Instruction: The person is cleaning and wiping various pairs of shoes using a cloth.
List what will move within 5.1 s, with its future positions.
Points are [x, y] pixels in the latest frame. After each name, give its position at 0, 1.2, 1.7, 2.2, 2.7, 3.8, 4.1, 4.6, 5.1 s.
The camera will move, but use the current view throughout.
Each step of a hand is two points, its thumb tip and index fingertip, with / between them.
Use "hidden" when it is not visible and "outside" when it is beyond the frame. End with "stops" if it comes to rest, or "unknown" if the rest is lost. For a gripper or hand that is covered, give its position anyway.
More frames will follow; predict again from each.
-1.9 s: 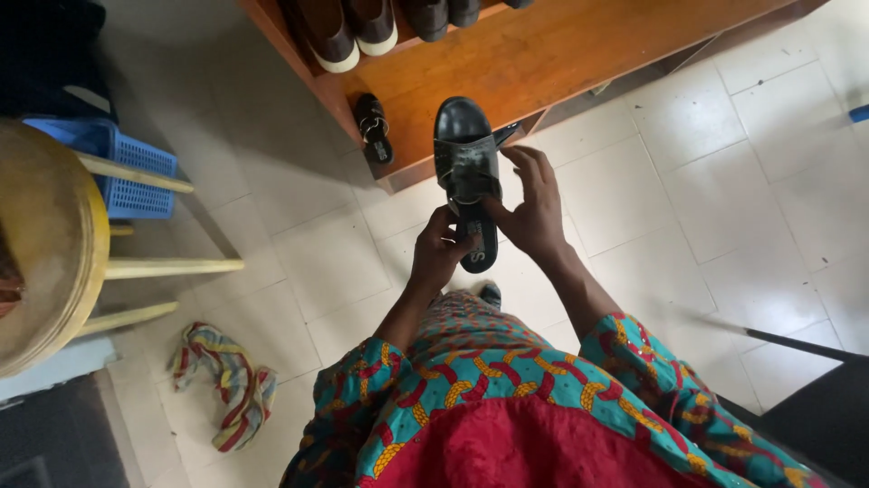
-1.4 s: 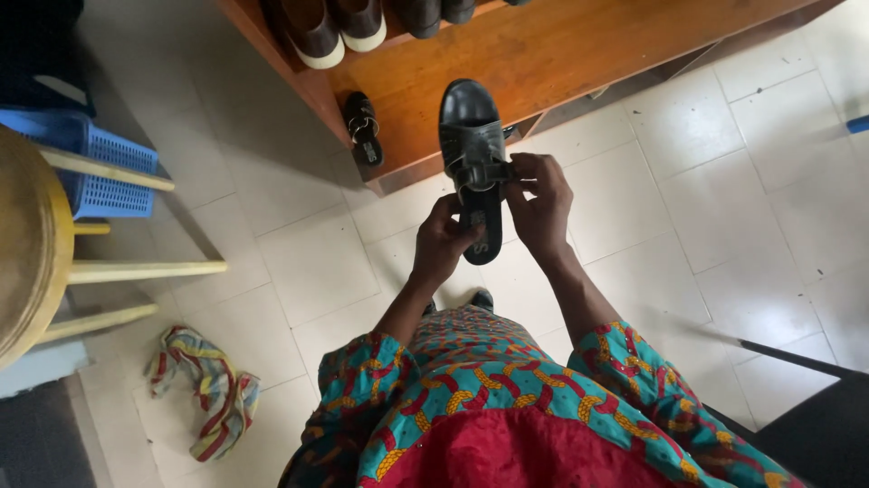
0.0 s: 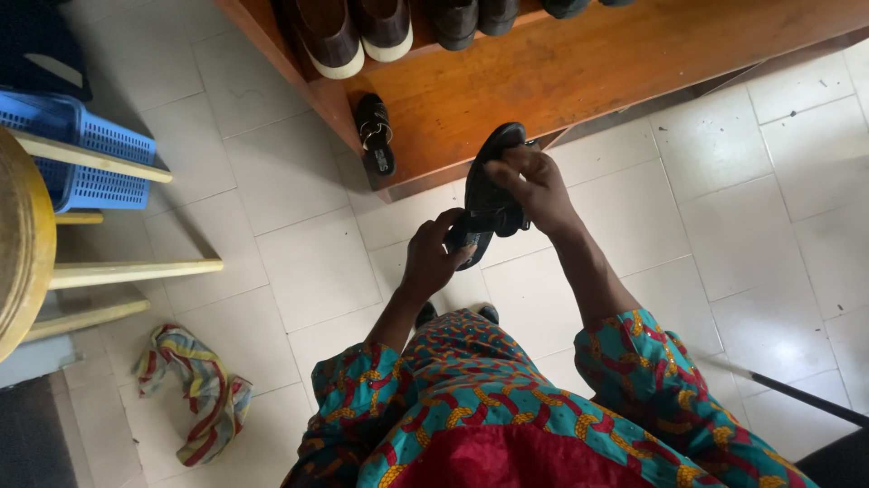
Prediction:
black slide sandal: [492, 194] [434, 202] [422, 162] [414, 146] [406, 130] stops
left hand: [473, 248]/[463, 214] [444, 225]/[449, 227] [430, 197]/[416, 193] [412, 188]/[399, 182] [407, 193]/[394, 187] [532, 303]/[490, 240] [576, 357]/[542, 269] [730, 446]/[701, 312] outside
right hand: [488, 173]/[502, 183] [452, 231]/[451, 228] [433, 185]/[431, 182] [424, 168]/[422, 163] [421, 154]/[422, 156] [483, 277]/[498, 239] [527, 319]/[547, 271] [668, 392]/[710, 325] outside

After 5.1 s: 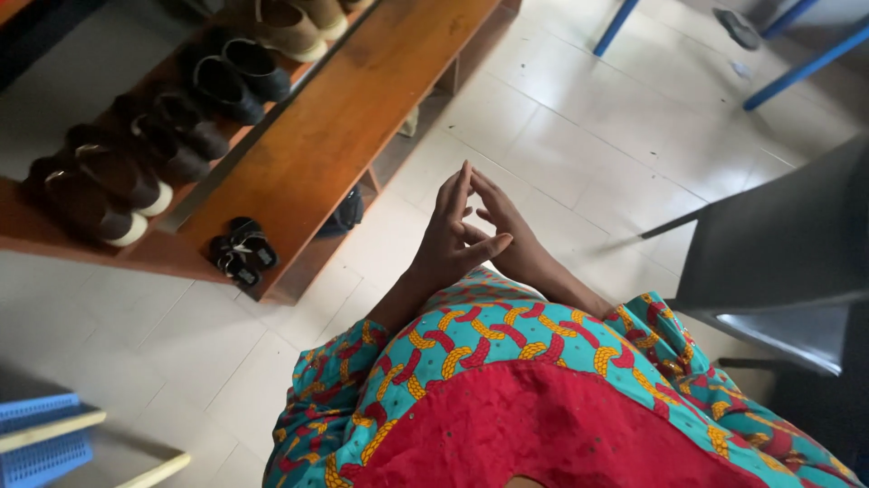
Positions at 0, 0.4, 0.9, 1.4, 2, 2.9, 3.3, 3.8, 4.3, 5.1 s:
left hand: [504, 241]/[464, 164] [543, 201]/[516, 125] [556, 79]/[548, 14] [602, 29]/outside outside outside outside outside outside outside
right hand: [459, 230]/[467, 169] [498, 185]/[516, 131] [517, 69]/[547, 21] [567, 27]/outside outside outside outside outside outside outside

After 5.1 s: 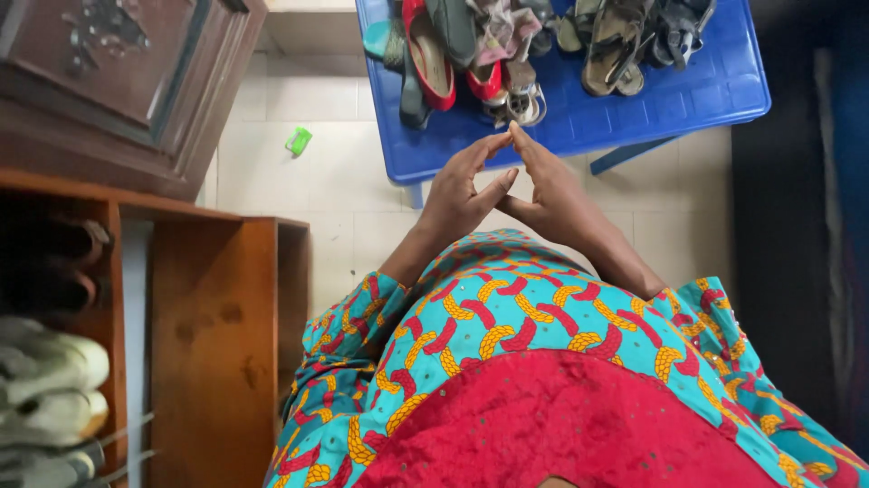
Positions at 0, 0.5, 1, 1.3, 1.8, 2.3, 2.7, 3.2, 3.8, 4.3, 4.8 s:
red flat shoe with bow: [428, 54] [428, 54] [428, 54] [428, 54] [425, 44] [493, 15] [487, 18] [482, 32] [471, 55] [476, 62] [505, 40]
pink and grey cloth: [502, 30] [502, 30] [502, 30] [487, 32] [505, 42] [557, 24] [525, 12] [527, 23] [585, 21] [615, 25] [569, 17]
black loafer with metal buckle: [454, 27] [454, 27] [454, 27] [454, 27] [460, 9] outside outside outside outside outside outside
left hand: [514, 174]/[507, 135] [484, 113]/[478, 80] [498, 68]/[473, 37] [467, 47]/[418, 33] [474, 41]/[424, 28] [540, 32]/outside [518, 39]/[506, 13] [503, 49]/[468, 10] [499, 69]/[463, 40] [496, 77]/[477, 47] [528, 72]/[500, 34]
right hand: [497, 199]/[516, 124] [468, 143]/[481, 76] [494, 80]/[491, 24] [501, 48]/[498, 5] [532, 38]/[524, 28] [568, 6]/outside [518, 17]/outside [513, 48]/outside [580, 12]/outside outside [537, 25]/[541, 16]

